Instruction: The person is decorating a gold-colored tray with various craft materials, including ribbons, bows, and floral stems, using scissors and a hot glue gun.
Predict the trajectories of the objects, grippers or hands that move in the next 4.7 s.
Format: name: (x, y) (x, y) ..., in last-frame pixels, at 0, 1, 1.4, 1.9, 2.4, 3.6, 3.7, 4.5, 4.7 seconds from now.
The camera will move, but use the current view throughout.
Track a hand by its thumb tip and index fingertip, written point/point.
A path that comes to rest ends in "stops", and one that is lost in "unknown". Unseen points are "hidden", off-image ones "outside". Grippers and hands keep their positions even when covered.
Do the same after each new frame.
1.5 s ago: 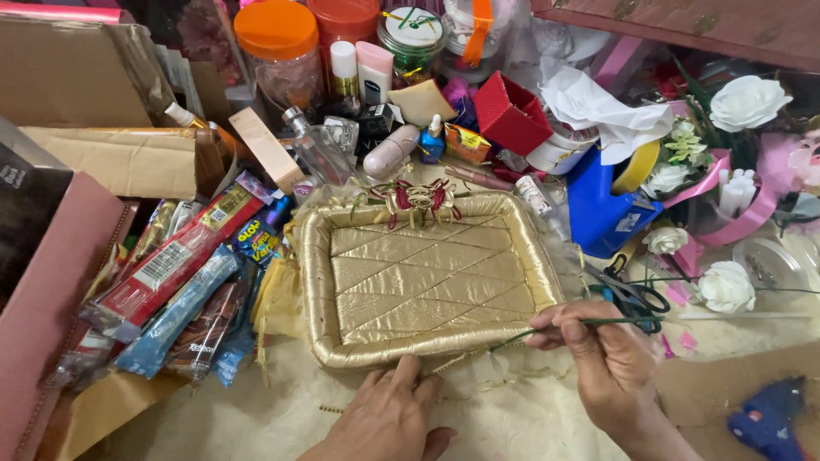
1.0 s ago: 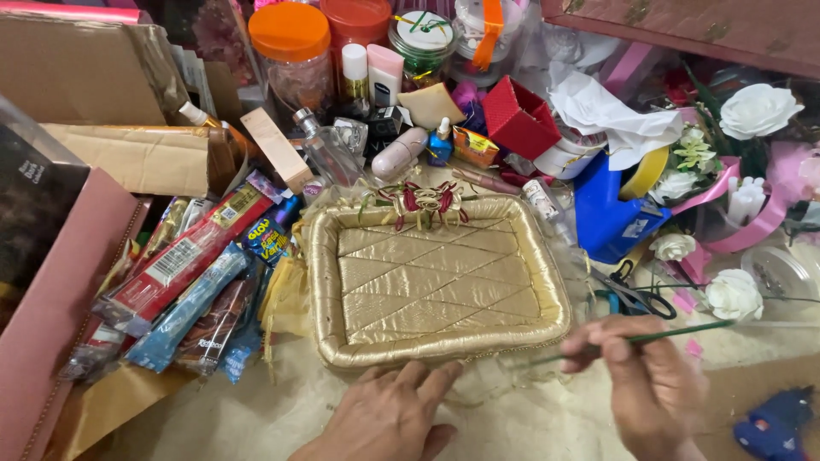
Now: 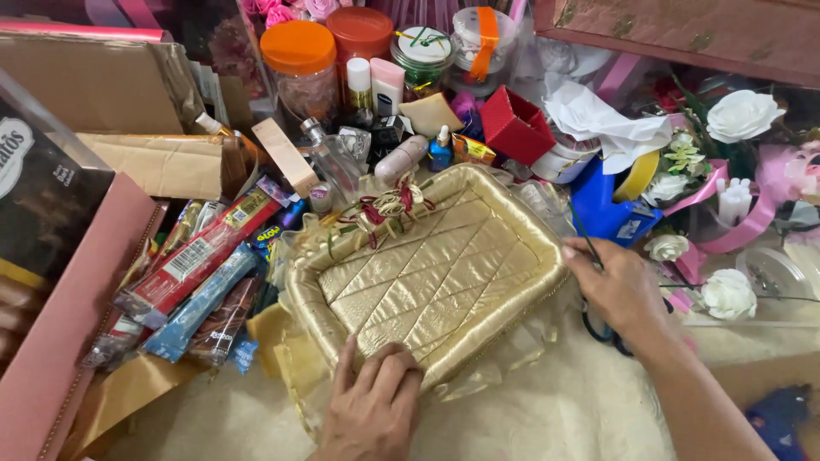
green floral stem wire: (594, 252) (613, 376) (602, 372) (510, 389) (553, 410) (579, 419) (585, 436) (571, 412) (571, 412)
left hand: (412, 387)/(420, 370) (400, 390)/(395, 398) (417, 406)/(409, 399) (416, 398)/(407, 394) (414, 378)/(403, 376) (469, 441)/(483, 386) (479, 442)/(494, 401) (462, 408)/(464, 406) (455, 400)/(465, 413)
right hand: (568, 252)/(566, 245) (569, 361)/(577, 324) (573, 367)/(574, 359) (506, 376)/(488, 359) (531, 396)/(514, 386) (497, 429)/(475, 405) (486, 456)/(474, 429) (701, 434)/(708, 419) outside

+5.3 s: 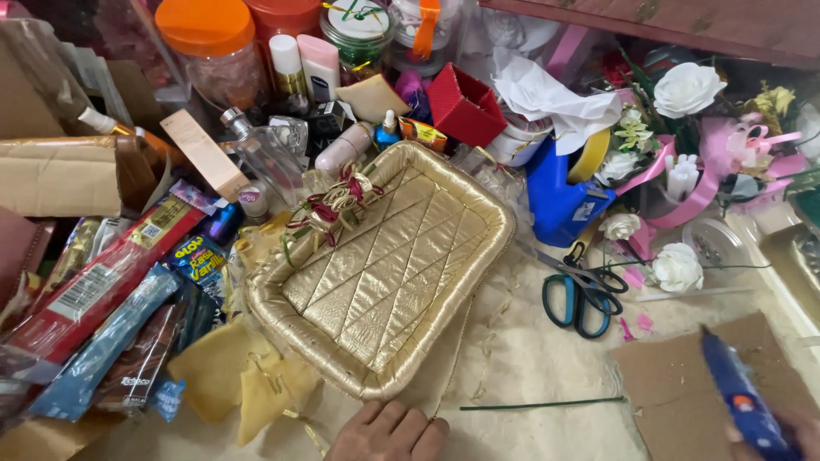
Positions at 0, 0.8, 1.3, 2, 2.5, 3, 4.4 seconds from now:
blue hot glue gun: (648, 368) (540, 333) (538, 325) (524, 348) (512, 367) (737, 388) (743, 382)
left hand: (435, 425)/(432, 428) (430, 422)/(430, 429) (429, 419)/(427, 429) (428, 417)/(424, 428) (424, 413)/(423, 426) (429, 424)/(429, 425) (395, 427)/(408, 401)

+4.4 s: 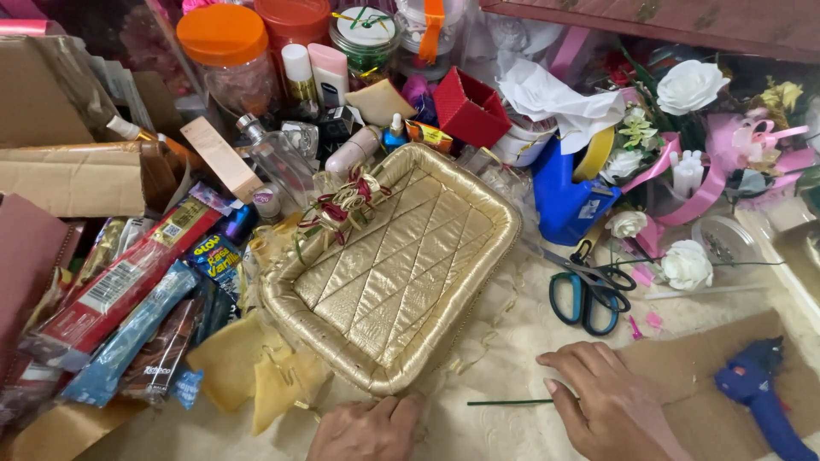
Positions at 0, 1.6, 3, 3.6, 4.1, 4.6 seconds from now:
blue hot glue gun: (752, 378) (752, 379) hidden hidden (588, 365) (513, 338)
left hand: (403, 421)/(415, 396) (422, 429)/(419, 401) unknown
right hand: (551, 383)/(540, 361) (775, 428)/(801, 407) unknown

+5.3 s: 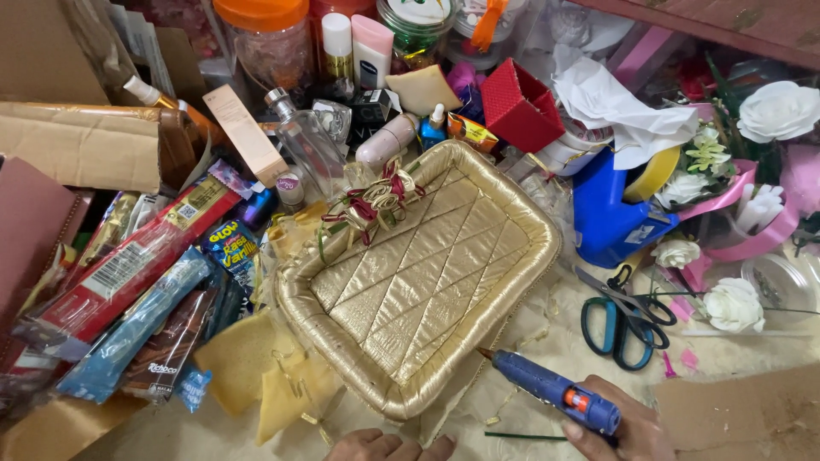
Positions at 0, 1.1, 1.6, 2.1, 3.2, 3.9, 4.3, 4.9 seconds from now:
green floral stem wire: (557, 438) (557, 438) (557, 438) (557, 438) (607, 324) (522, 286) (508, 278) (524, 268)
blue hot glue gun: (556, 389) (570, 390) (697, 412) (758, 423) stops
left hand: outside/(446, 431) outside/(444, 433) (429, 448)/(437, 434) (428, 446)/(430, 432) (403, 442)/(431, 425) stops

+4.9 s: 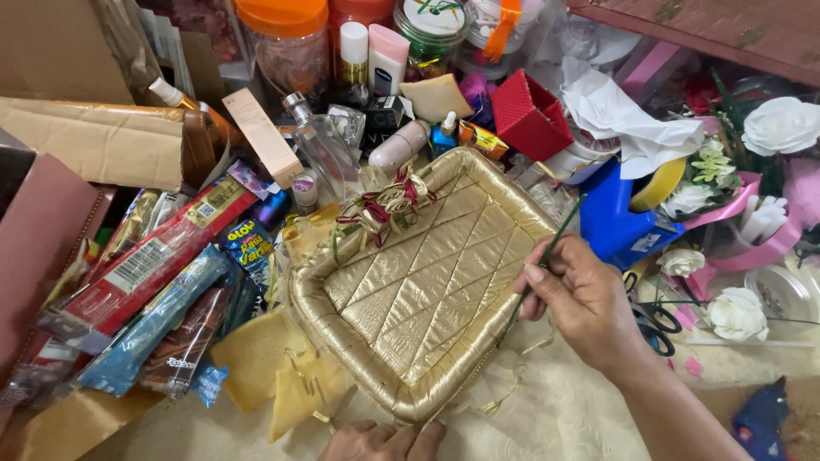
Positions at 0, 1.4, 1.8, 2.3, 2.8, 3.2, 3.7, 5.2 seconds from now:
gold quilted tray with bow: (428, 280) (428, 280) (428, 280) (428, 280) (428, 280) (428, 280) (436, 279) (444, 292)
green floral stem wire: (539, 269) (552, 265) (565, 260) (547, 268) (545, 275) (550, 271) (554, 273) (589, 255)
left hand: (415, 437)/(435, 425) (415, 430)/(433, 418) (415, 432)/(431, 415) (410, 442)/(430, 418) (430, 459)/(443, 424) outside/(457, 435) (345, 393)/(366, 354) outside/(471, 452)
right hand: (531, 271)/(530, 269) (544, 262)/(543, 263) (556, 251)/(559, 253) (535, 267)/(539, 268) (536, 269)/(537, 270) (541, 267)/(541, 267) (547, 269)/(546, 268) (579, 253)/(580, 257)

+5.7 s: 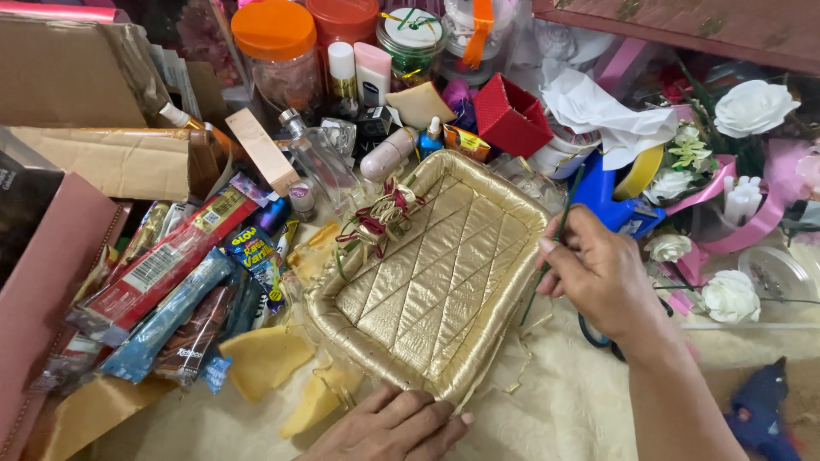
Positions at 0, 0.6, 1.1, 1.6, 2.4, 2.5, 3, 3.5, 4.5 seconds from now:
green floral stem wire: (553, 246) (530, 255) (553, 244) (539, 248) (552, 241) (560, 235) (557, 231) (577, 217) (564, 181)
left hand: (438, 431)/(467, 417) (446, 431)/(474, 424) (444, 431)/(471, 425) (447, 433)/(473, 430) (446, 444)/(472, 432) (448, 448)/(477, 438) (447, 435)/(474, 427) (452, 445)/(477, 436) (420, 392)/(426, 387)
right hand: (542, 243)/(545, 245) (521, 250)/(523, 253) (543, 241)/(545, 241) (529, 242)/(534, 248) (542, 237)/(543, 240) (552, 232)/(554, 237) (547, 228)/(548, 233) (567, 213)/(571, 220) (553, 185)/(562, 209)

